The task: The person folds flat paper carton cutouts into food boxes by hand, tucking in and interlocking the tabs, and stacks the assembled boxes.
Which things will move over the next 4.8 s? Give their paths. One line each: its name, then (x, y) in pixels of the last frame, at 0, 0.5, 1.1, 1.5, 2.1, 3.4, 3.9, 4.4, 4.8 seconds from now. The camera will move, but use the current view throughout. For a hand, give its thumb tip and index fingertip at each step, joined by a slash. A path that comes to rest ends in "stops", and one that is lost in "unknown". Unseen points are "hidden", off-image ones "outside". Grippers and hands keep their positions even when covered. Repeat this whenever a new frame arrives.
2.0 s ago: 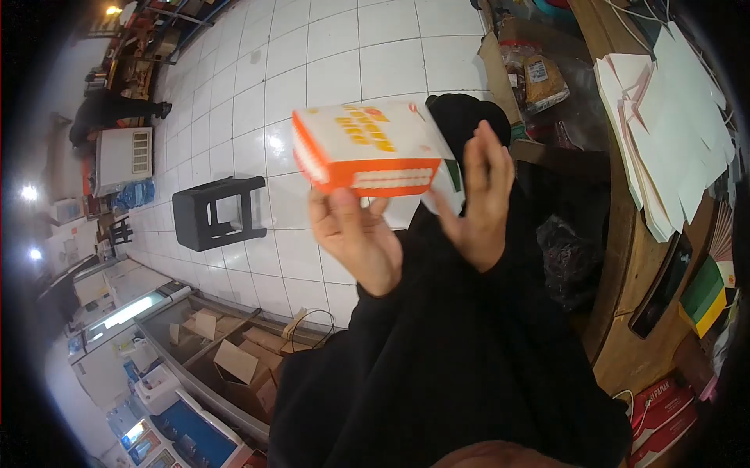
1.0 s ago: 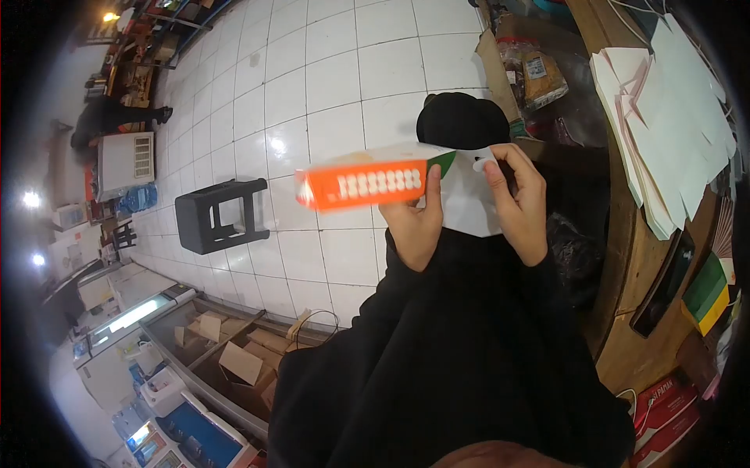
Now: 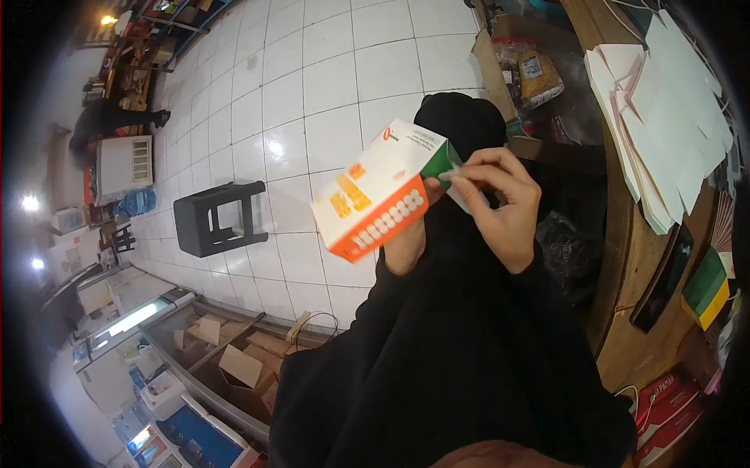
orange, green and yellow printed paper food box: (393, 187) (385, 198) (378, 176) (443, 151) (436, 144) (428, 168) (416, 180) (400, 176) (466, 202)
left hand: (428, 181)/(409, 158) (428, 185)/(415, 159) (436, 179)/(415, 154) (468, 205)/(468, 196) (490, 189)/(485, 180) (471, 196)/(470, 194) (469, 202)/(464, 197) (463, 199)/(455, 183) (462, 258)/(448, 227)
right hand: (463, 179)/(461, 171) (460, 181)/(459, 174) (449, 181)/(439, 144) (484, 156)/(479, 137) (500, 146)/(502, 145) (490, 193)/(491, 186) (481, 196)/(484, 190) (468, 220)/(460, 199) (518, 171)/(514, 97)

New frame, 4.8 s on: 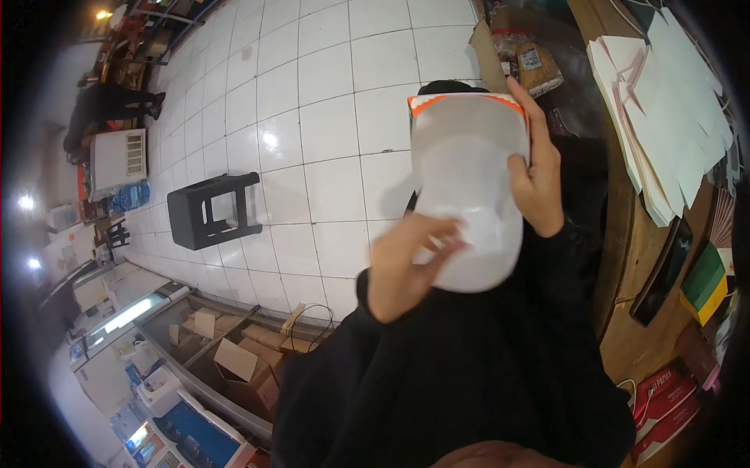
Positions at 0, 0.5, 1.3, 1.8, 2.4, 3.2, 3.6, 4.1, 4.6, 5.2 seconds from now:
orange, green and yellow printed paper food box: (469, 187) (468, 231) (442, 176) hidden (707, 266) (713, 270) stops
orange, green and yellow printed paper food box: (680, 111) (680, 111) (680, 111) (680, 111) (680, 111) (686, 112) (684, 105) (513, 189) (435, 199) (350, 172)
left hand: (463, 247)/(449, 214) (446, 150)/(435, 177) (367, 171)/(376, 153) (460, 130)/(481, 103) (453, 130)/(467, 120) (383, 149)/(401, 145) (406, 152)/(422, 148) (486, 258)/(507, 269) (441, 196)/(430, 182) (363, 189)/(351, 185)
right hand: (520, 158)/(518, 83) (491, 137)/(499, 160) (492, 207)/(439, 163) unknown

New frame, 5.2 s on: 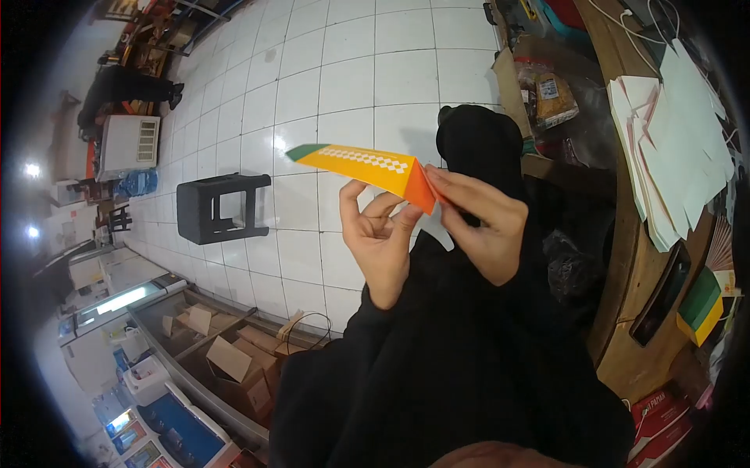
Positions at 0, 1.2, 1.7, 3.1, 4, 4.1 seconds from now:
orange, green and yellow printed paper food box: (393, 181) (429, 162) (416, 178) (437, 148) (421, 154) (406, 144)
left hand: (407, 198)/(394, 193) (433, 186)/(426, 179) (453, 199)/(439, 176) (457, 188)/(454, 186) (461, 173)/(441, 154) (438, 158)/(424, 151)
right hand: (442, 202)/(435, 172) (469, 196)/(472, 182) (465, 199)/(465, 191) (500, 184)/(506, 175) (470, 210)/(467, 178) (460, 226)/(455, 184)

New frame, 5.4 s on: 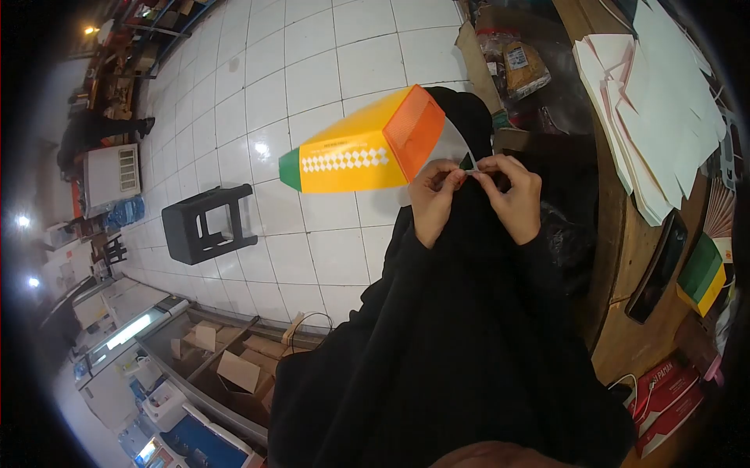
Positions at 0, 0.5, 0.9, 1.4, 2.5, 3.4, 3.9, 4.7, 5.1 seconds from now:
orange, green and yellow printed paper food box: (381, 146) (382, 134) (384, 129) (395, 157) (409, 176) (404, 186) (362, 162) (351, 176) (371, 174)
left hand: (461, 172)/(458, 170) (468, 179)/(460, 164) (462, 179)/(454, 154) (418, 187)/(411, 171) (402, 200)/(391, 187) (442, 203)/(426, 187) (427, 209)/(406, 193) (392, 187)/(362, 163) (414, 172)/(397, 166)
right hand: (480, 172)/(483, 163) (481, 171)/(482, 163) (461, 180)/(457, 158) (418, 233)/(424, 132) (445, 209)/(444, 202) (451, 200)/(454, 187) (419, 199)/(421, 178) (440, 191)/(421, 164) (465, 177)/(467, 157)

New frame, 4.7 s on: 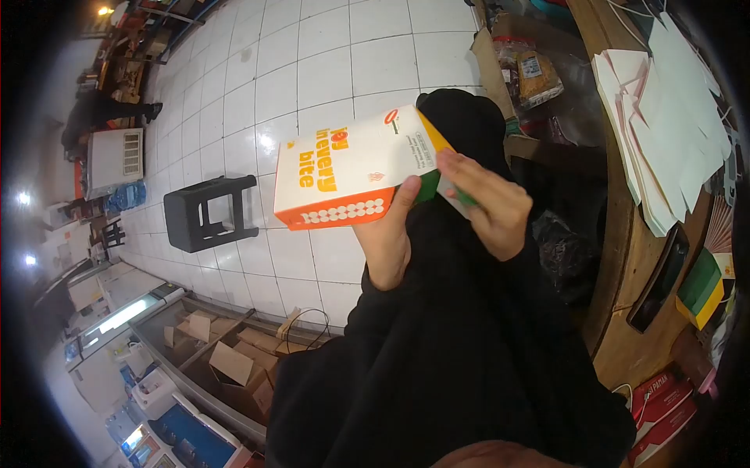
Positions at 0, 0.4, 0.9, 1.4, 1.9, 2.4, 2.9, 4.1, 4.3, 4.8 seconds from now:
orange, green and yellow printed paper food box: (373, 167) (392, 167) (402, 200) (395, 183) (414, 146) (419, 208) (429, 196) (399, 180) (389, 160) (479, 212)
left hand: (413, 181)/(383, 156) (435, 168)/(419, 161) (434, 190)/(428, 164) (425, 186)/(426, 165) (477, 216)/(477, 177) (447, 186)/(427, 170) (451, 181)/(439, 165) (472, 201)/(468, 190) (449, 183)/(443, 165) (457, 255)/(455, 225)
right hand: (460, 188)/(445, 160) (485, 176)/(488, 157) (486, 182)/(488, 166) (459, 195)/(458, 171) (484, 172)/(484, 135) (489, 168)/(484, 155) (496, 164)/(495, 162) (477, 201)/(470, 187) (456, 225)/(454, 183) (522, 162)/(527, 96)

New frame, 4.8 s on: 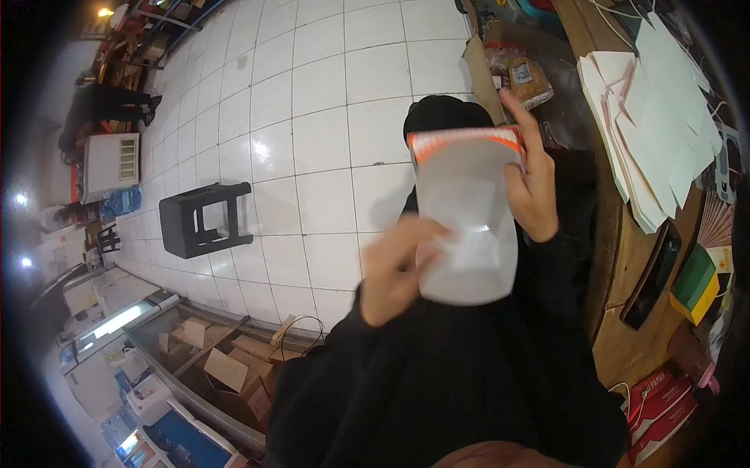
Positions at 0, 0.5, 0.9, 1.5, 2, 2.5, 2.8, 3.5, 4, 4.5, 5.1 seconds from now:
orange, green and yellow printed paper food box: (466, 213) (460, 225) (490, 200) (715, 293) hidden (599, 227) (606, 246) (668, 288) (720, 288) (721, 273) (721, 273)
left hand: (445, 254)/(443, 226) (406, 149)/(402, 178) (445, 196)/(449, 201) (538, 209)/(551, 138) (486, 150)/(511, 142) (583, 168)/(591, 148) (597, 230)/(586, 170) (636, 265)/(655, 210) (599, 215)/(607, 184) (572, 195)/(585, 179) (477, 166)/(503, 155)
right hand: (508, 164)/(512, 99) (509, 174)/(502, 177) (528, 197)/(517, 206) (659, 372)/(685, 324) unknown

